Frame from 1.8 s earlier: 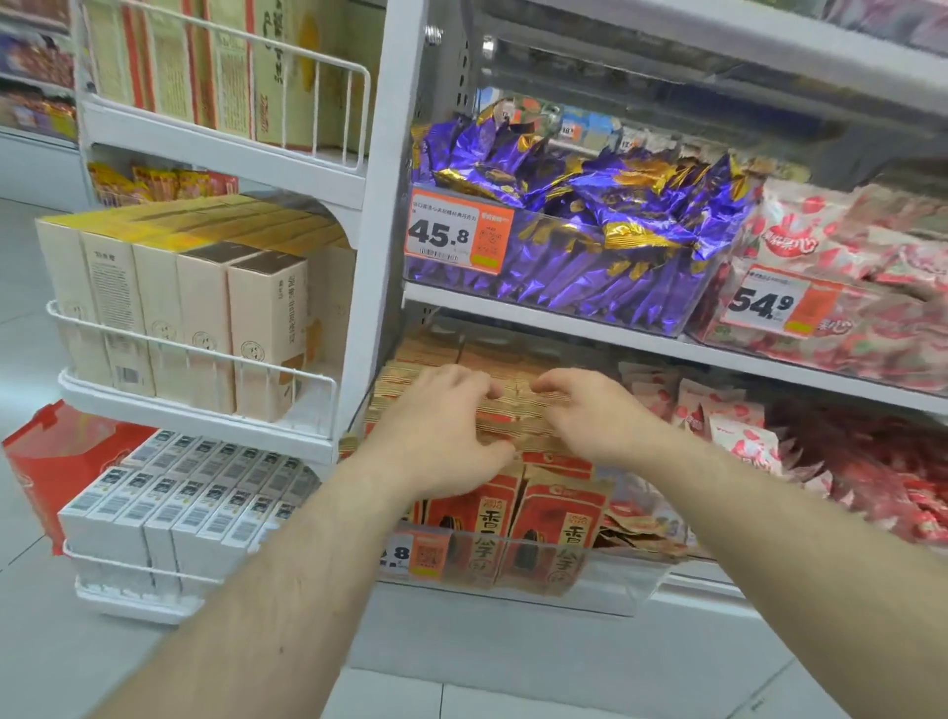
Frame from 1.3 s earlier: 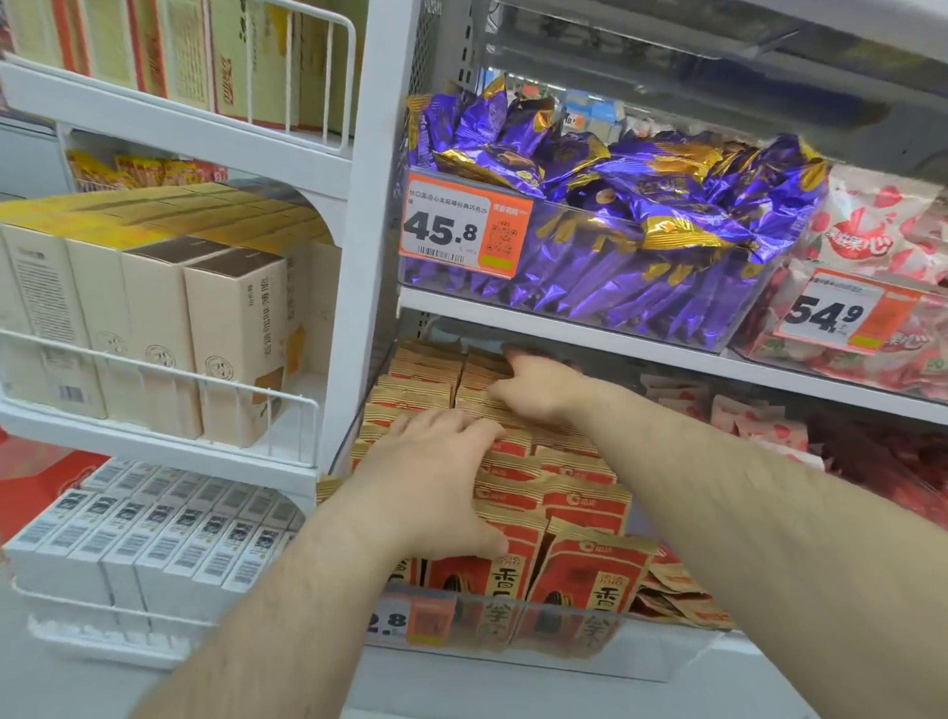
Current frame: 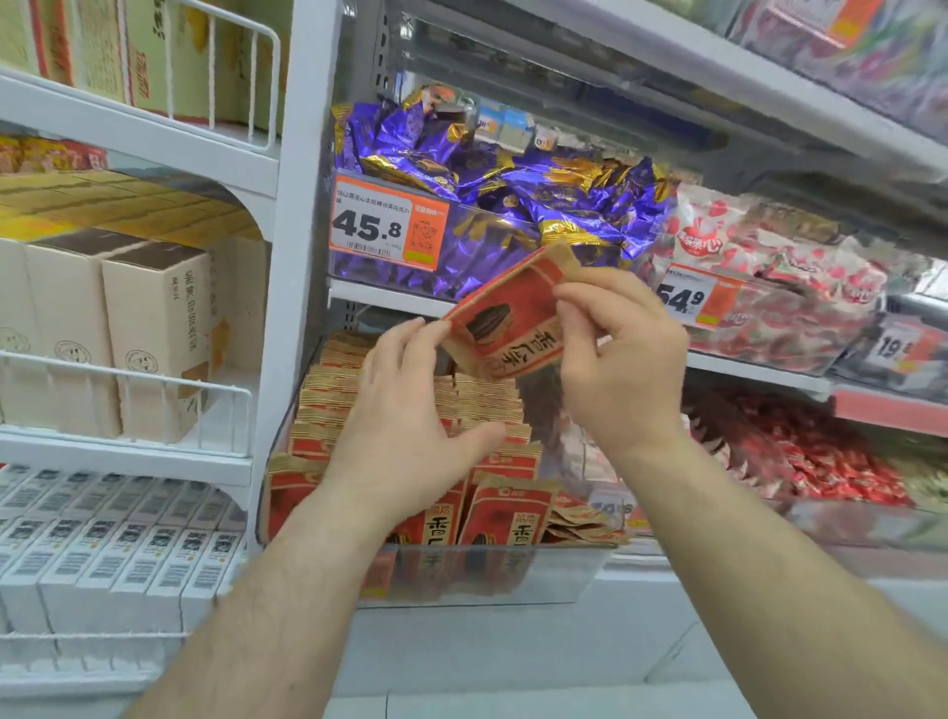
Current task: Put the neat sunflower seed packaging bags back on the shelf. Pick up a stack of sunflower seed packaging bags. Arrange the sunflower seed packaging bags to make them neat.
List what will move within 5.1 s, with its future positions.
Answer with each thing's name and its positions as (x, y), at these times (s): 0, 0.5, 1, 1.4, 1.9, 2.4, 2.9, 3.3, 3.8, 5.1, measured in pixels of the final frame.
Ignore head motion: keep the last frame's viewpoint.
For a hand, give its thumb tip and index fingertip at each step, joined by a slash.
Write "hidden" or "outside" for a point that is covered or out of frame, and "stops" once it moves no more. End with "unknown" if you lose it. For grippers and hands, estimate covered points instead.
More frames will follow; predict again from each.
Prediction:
stack of red and tan sunflower seed bags: (511, 317) (594, 511) (618, 581) (609, 572) (597, 538) (582, 519) (603, 542) (609, 571) (624, 640) (586, 589)
left hand: (506, 419)/(452, 316) (593, 532)/(594, 495) (599, 610)/(606, 577) (598, 598)/(605, 568) (584, 551)/(584, 529) (564, 526)/(571, 511) (565, 529)/(550, 515) (648, 604)/(574, 551) (652, 616)/(612, 586) (603, 541)/(606, 519)
right hand: (572, 296)/(560, 287) (632, 410)/(629, 403) (673, 493)/(669, 529) (662, 493)/(641, 527) (640, 518)/(627, 562) (625, 536)/(610, 555) (595, 610)/(608, 517) (608, 638)/(600, 511) (629, 552)/(611, 545) (605, 662)/(575, 508)

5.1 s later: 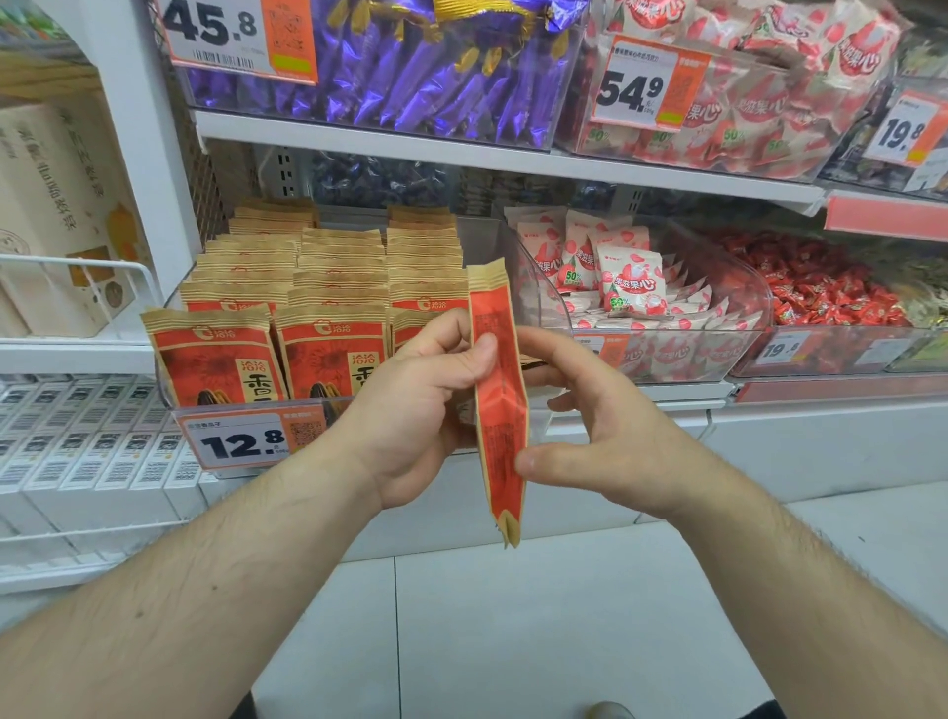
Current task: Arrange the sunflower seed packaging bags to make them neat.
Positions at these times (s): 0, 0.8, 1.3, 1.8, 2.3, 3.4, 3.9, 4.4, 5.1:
stack of red and tan sunflower seed bags: (499, 400) (489, 380) (496, 361) (529, 405) (531, 407) (491, 350) (499, 374) (512, 413) (511, 435)
left hand: (506, 342)/(520, 328) (486, 329)/(506, 318) (459, 300)/(467, 325) (499, 389)/(489, 383) (500, 389)/(487, 385) (450, 334)/(453, 340) (487, 340)/(455, 336) (541, 403)/(499, 386) (524, 378)/(508, 390)
right hand: (515, 463)/(495, 329) (520, 481)/(493, 332) (481, 462)/(512, 312) (587, 326)/(562, 336) (588, 331)/(562, 362) (534, 432)/(521, 368) (514, 480)/(483, 350) (539, 368)/(515, 376) (539, 364)/(532, 396)

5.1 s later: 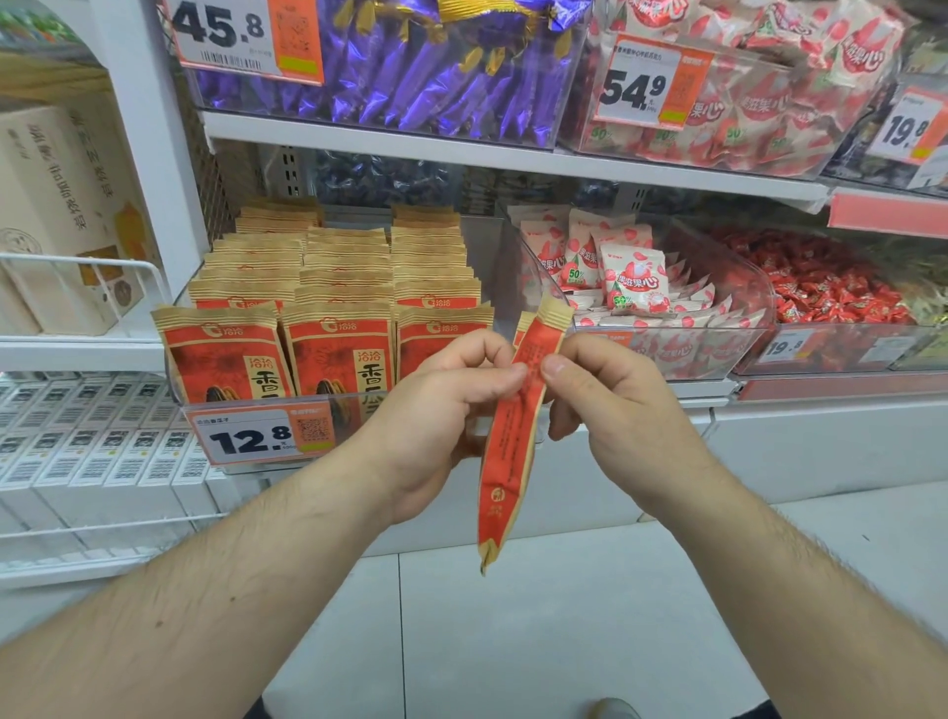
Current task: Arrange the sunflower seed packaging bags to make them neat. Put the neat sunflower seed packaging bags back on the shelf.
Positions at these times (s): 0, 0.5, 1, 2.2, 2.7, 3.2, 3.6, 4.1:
stack of red and tan sunflower seed bags: (515, 430) (515, 422) (493, 381) (511, 360) (499, 397) (549, 252) (435, 110) (373, 187)
left hand: (528, 374)/(512, 385) (528, 362)/(506, 382) (490, 328)/(470, 343) (476, 307)/(486, 329) (470, 340)/(451, 368) (409, 282)/(382, 235) (370, 228)/(345, 194) (391, 262)/(367, 226)
right hand: (542, 360)/(536, 392) (534, 377)/(527, 387) (496, 496)/(491, 336) (499, 469)/(522, 299) (530, 370)/(518, 369) (570, 284)/(556, 270) (454, 143)/(450, 149) (400, 199)/(381, 181)

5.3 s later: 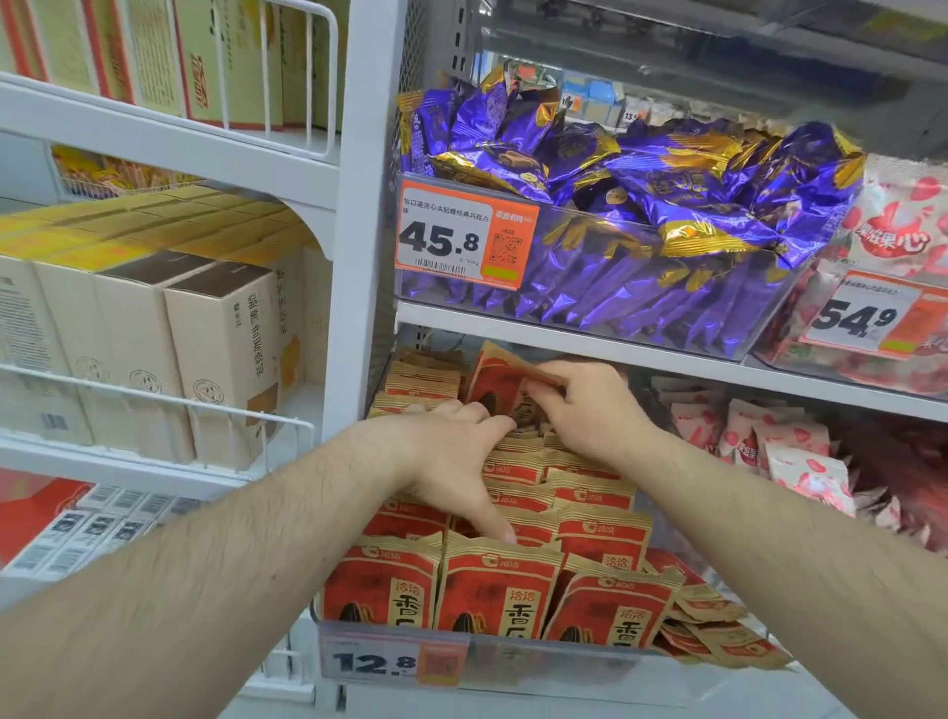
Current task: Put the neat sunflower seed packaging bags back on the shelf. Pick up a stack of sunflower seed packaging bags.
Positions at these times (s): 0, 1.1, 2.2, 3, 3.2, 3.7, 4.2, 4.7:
stack of red and tan sunflower seed bags: (507, 381) (486, 389) hidden (504, 390) stops
stack of red and tan sunflower seed bags: hidden hidden (518, 392) (704, 596) (722, 697) outside (672, 695) (649, 657)
left hand: (511, 538)/(518, 417) (515, 541)/(516, 423) (512, 529)/(514, 419) (599, 514)/(600, 479) (703, 689)/(711, 653) outside (629, 691)/(643, 667) (600, 646)/(612, 627)
right hand: (528, 379)/(525, 404) (504, 368)/(496, 371) (570, 382)/(554, 384) (864, 492)/(820, 504) (825, 539)/(797, 565) (776, 603)/(746, 605) (742, 635)/(704, 656) (719, 686)/(697, 696)

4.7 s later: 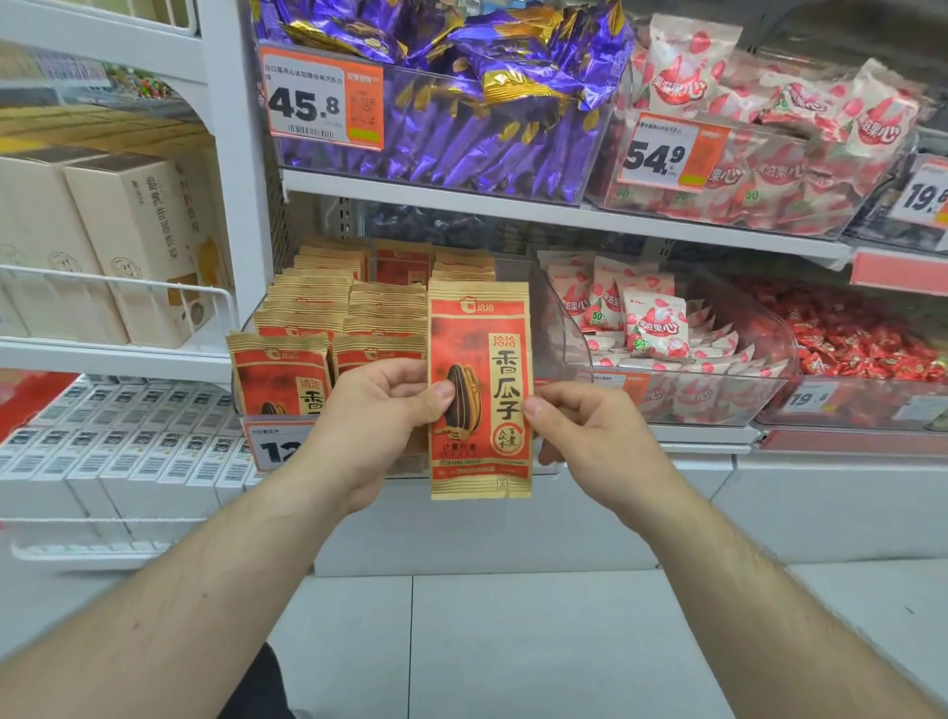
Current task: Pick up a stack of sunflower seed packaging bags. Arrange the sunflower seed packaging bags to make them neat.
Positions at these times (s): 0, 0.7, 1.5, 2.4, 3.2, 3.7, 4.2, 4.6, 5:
stack of red and tan sunflower seed bags: (480, 390) (474, 389) (493, 435) (502, 453) (495, 451) (478, 424) (474, 422) (471, 417) (481, 404)
left hand: (447, 390)/(457, 378) (446, 384)/(443, 370) (505, 462)/(470, 430) (507, 426)/(501, 430) (496, 422)/(502, 428) (482, 400)/(502, 390) (478, 398)/(503, 380) (466, 390)/(492, 373) (455, 381)/(454, 397)
right hand: (526, 399)/(509, 405) (486, 485)/(481, 368) (511, 408)/(490, 376) (526, 381)/(500, 372) (513, 421)/(487, 375) (477, 515)/(475, 362) (498, 514)/(480, 380) (487, 503)/(487, 376) (462, 494)/(501, 358)

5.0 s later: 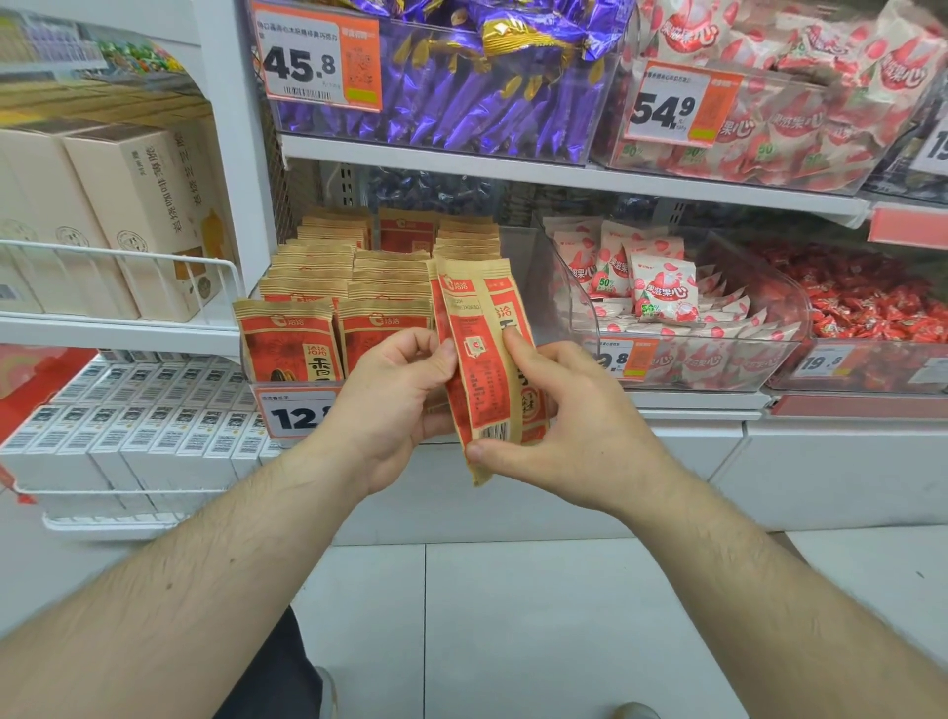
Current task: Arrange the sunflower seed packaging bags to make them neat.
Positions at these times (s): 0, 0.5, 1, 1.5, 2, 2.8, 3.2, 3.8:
stack of red and tan sunflower seed bags: (486, 363) (487, 355) (532, 390) (522, 383) (502, 360) (484, 336) (491, 350) (482, 389)
left hand: (459, 341)/(458, 357) (478, 372)/(457, 350) (498, 415)/(489, 383) (491, 400)/(480, 372) (478, 370)/(463, 348) (449, 339)/(452, 326) (456, 348)/(444, 325) (484, 349)/(449, 358)
right hand: (468, 450)/(505, 318) (478, 410)/(516, 293) (597, 308)/(561, 334) (579, 323)/(555, 329) (550, 343)/(531, 339) (518, 401)/(510, 338) (494, 444)/(474, 357) (481, 475)/(465, 411)

